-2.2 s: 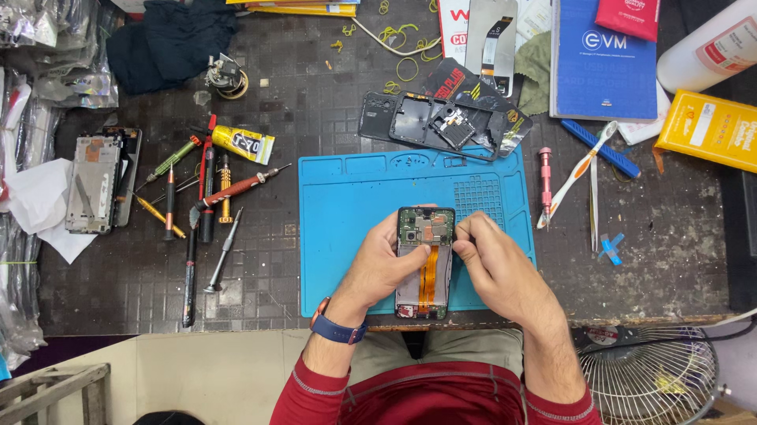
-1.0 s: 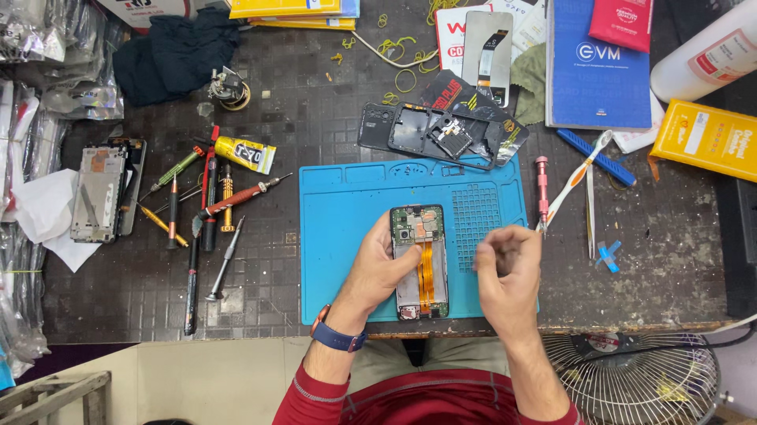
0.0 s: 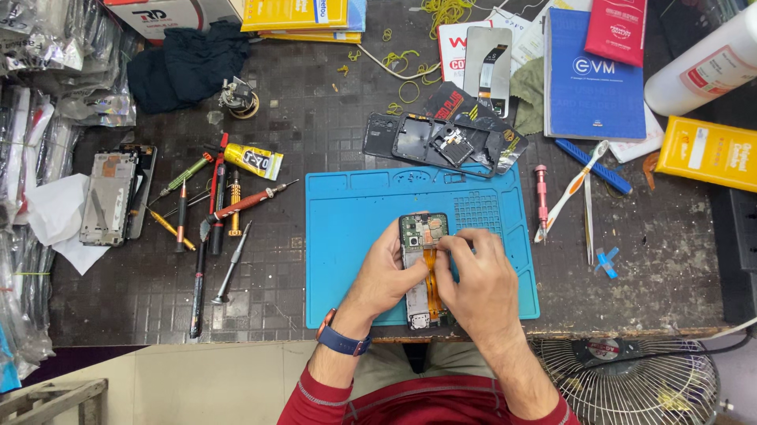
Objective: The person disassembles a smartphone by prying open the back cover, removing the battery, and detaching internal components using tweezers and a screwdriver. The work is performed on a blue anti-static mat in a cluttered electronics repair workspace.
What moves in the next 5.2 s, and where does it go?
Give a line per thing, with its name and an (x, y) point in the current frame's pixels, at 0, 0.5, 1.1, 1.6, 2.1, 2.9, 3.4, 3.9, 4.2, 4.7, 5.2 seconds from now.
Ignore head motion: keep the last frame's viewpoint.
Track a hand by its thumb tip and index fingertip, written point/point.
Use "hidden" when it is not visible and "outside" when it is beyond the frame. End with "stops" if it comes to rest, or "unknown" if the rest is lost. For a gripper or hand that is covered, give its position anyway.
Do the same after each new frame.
green phone motherboard: (423, 231) (426, 232) (425, 232) (425, 233) (425, 234) (432, 240) (429, 238) (422, 237) (417, 234) (407, 227) (405, 224)
left hand: (431, 259)/(431, 220) (431, 261)/(434, 224) (428, 260)/(433, 223) (423, 261)/(428, 216) (424, 262)/(426, 214) (432, 276)/(438, 221) (404, 260)/(431, 214) (409, 269)/(422, 205) (402, 258)/(420, 200) (392, 248)/(414, 197) (387, 237)/(412, 200)
right hand: (442, 254)/(445, 244) (441, 256)/(449, 244) (442, 255)/(447, 247) (440, 255)/(447, 248) (438, 256)/(444, 247) (437, 256)/(443, 252) (432, 259)/(445, 249) (445, 257)/(442, 244) (448, 268)/(446, 250) (470, 289)/(475, 279) (480, 306)/(476, 287)

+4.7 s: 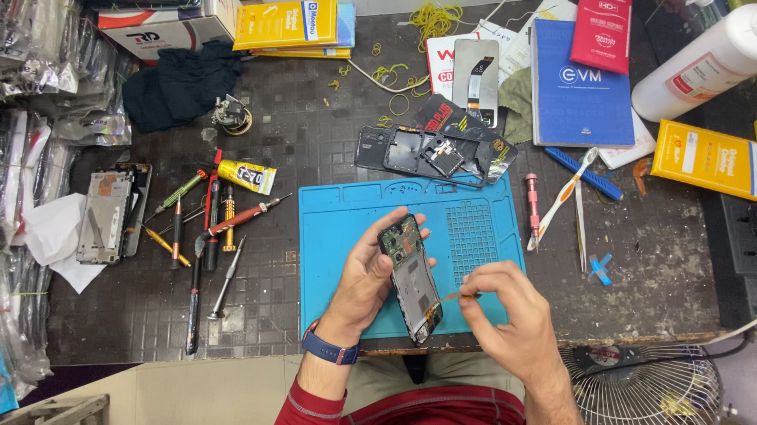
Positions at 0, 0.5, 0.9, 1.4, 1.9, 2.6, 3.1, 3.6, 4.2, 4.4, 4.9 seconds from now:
opened smartphone chassis with orange flex cable: (410, 280) (405, 276) (414, 288) (417, 300) stops
green phone motherboard: (400, 240) (398, 236) (411, 249) (415, 262) (412, 263) (412, 264) (416, 260) (423, 262) (438, 261) (440, 262) (445, 260)
left hand: (384, 261)/(406, 210) (380, 251)/(405, 213) (394, 269)/(418, 225) (400, 277)/(421, 233) (403, 295)/(415, 234) (407, 301)/(415, 236) (418, 284)/(414, 232) (415, 282)/(413, 232) (416, 284)/(420, 235) stops
right hand: (464, 299)/(469, 289) (475, 316)/(471, 297) (439, 279)/(449, 263) (419, 284)/(420, 252) (416, 282)/(432, 241) (415, 288)/(431, 244) (431, 281)/(438, 247) (440, 281)/(426, 240) (451, 286)/(440, 248) (454, 281)/(445, 245) (453, 286)/(453, 242)

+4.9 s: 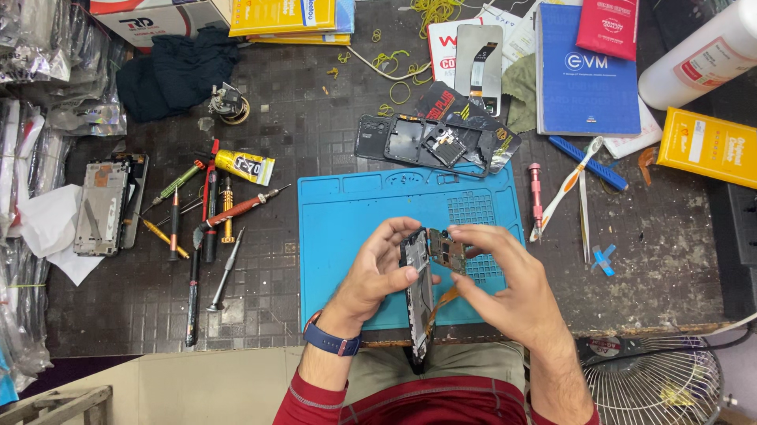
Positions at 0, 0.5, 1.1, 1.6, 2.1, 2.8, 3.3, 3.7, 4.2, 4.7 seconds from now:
opened smartphone chassis with orange flex cable: (418, 293) (417, 291) (411, 274) (395, 268) (402, 268) (411, 272) (419, 268) (441, 249) (446, 275) (448, 274)
green phone motherboard: (447, 251) (487, 228) (423, 141) stops
metal tweezers: (584, 216) (584, 216) (584, 216) (584, 216) (584, 216) (585, 213) (648, 240) (640, 238) (533, 277) (465, 268)
left hand: (416, 273)/(421, 225) (415, 270)/(419, 226) (397, 238)/(423, 217) (369, 221)/(412, 213) (378, 221)/(420, 213) (396, 227)/(424, 228) (417, 225)/(415, 226) (405, 230)/(404, 228) (422, 298)/(388, 286) (409, 280)/(387, 260)
right hand: (455, 277)/(455, 233) (489, 252)/(501, 198) (427, 160)/(420, 119) (428, 193)/(429, 171) (452, 234)/(453, 224) (586, 234)/(595, 212) (621, 251)/(633, 241) (614, 234)/(632, 221) (517, 279)/(542, 268) (446, 270)/(458, 258)

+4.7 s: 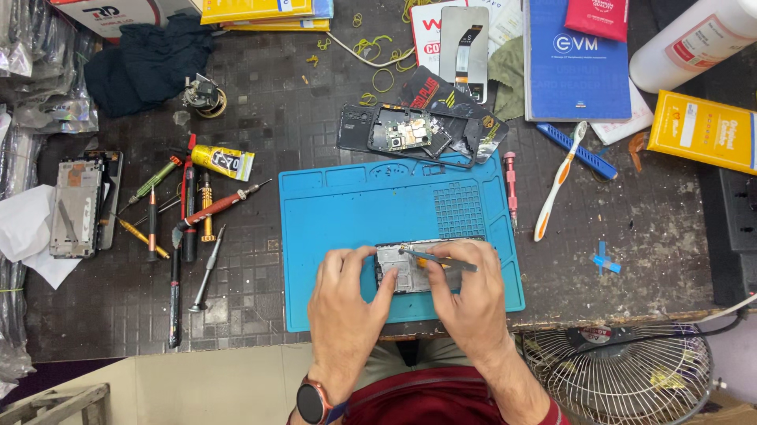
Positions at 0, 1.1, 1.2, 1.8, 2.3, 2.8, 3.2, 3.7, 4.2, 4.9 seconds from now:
metal tweezers: (445, 261) (455, 247) (455, 248) (448, 245) (433, 247) (439, 244) (442, 246) (441, 249) (430, 251) (427, 256)
left hand: (392, 273)/(370, 253) (401, 264)/(394, 244) stops
right hand: (430, 262)/(441, 250) (449, 255)/(451, 242) (450, 254)/(451, 240) (450, 253)/(448, 238) (437, 256)/(442, 249) (445, 251)/(447, 239) (448, 252)/(449, 244) (446, 252)/(450, 246) (452, 262)/(440, 247) (456, 267)/(443, 255)

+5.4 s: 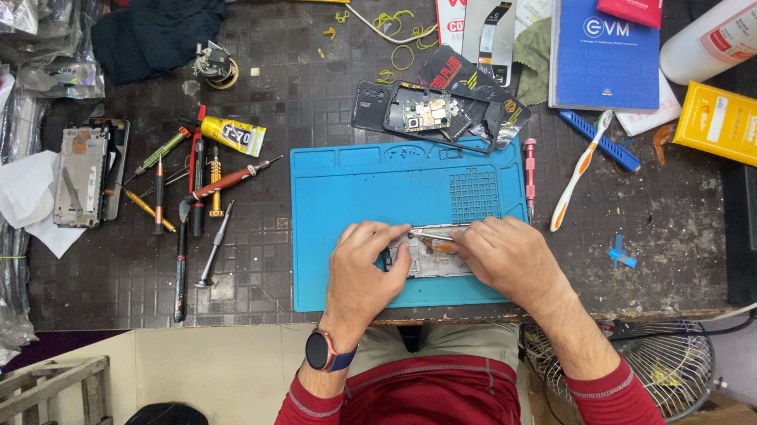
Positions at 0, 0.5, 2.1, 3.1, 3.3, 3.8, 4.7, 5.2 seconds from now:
right hand: (458, 247)/(461, 238) (455, 242)/(470, 240) (457, 239)/(473, 238) (468, 229)/(473, 234) (464, 233)/(470, 234) (459, 239)/(468, 237) (454, 241)/(462, 233) (461, 243)/(462, 235)

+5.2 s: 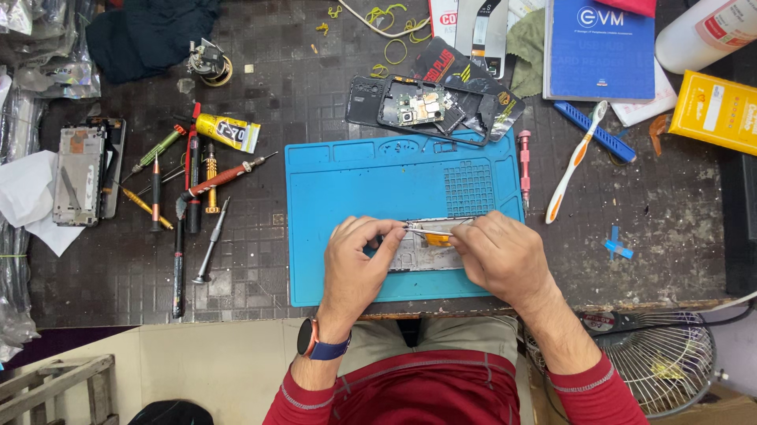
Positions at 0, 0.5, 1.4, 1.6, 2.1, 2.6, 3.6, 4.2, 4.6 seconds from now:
metal tweezers: (438, 233) (434, 235) (431, 235) (433, 235) (430, 237) (429, 236) (419, 243) stops
right hand: (457, 239)/(458, 231) (454, 245)/(450, 233) (449, 246)/(450, 234) (446, 246)/(450, 235) (441, 249)/(447, 237) (441, 247)/(447, 237) (432, 259)/(437, 242) stops

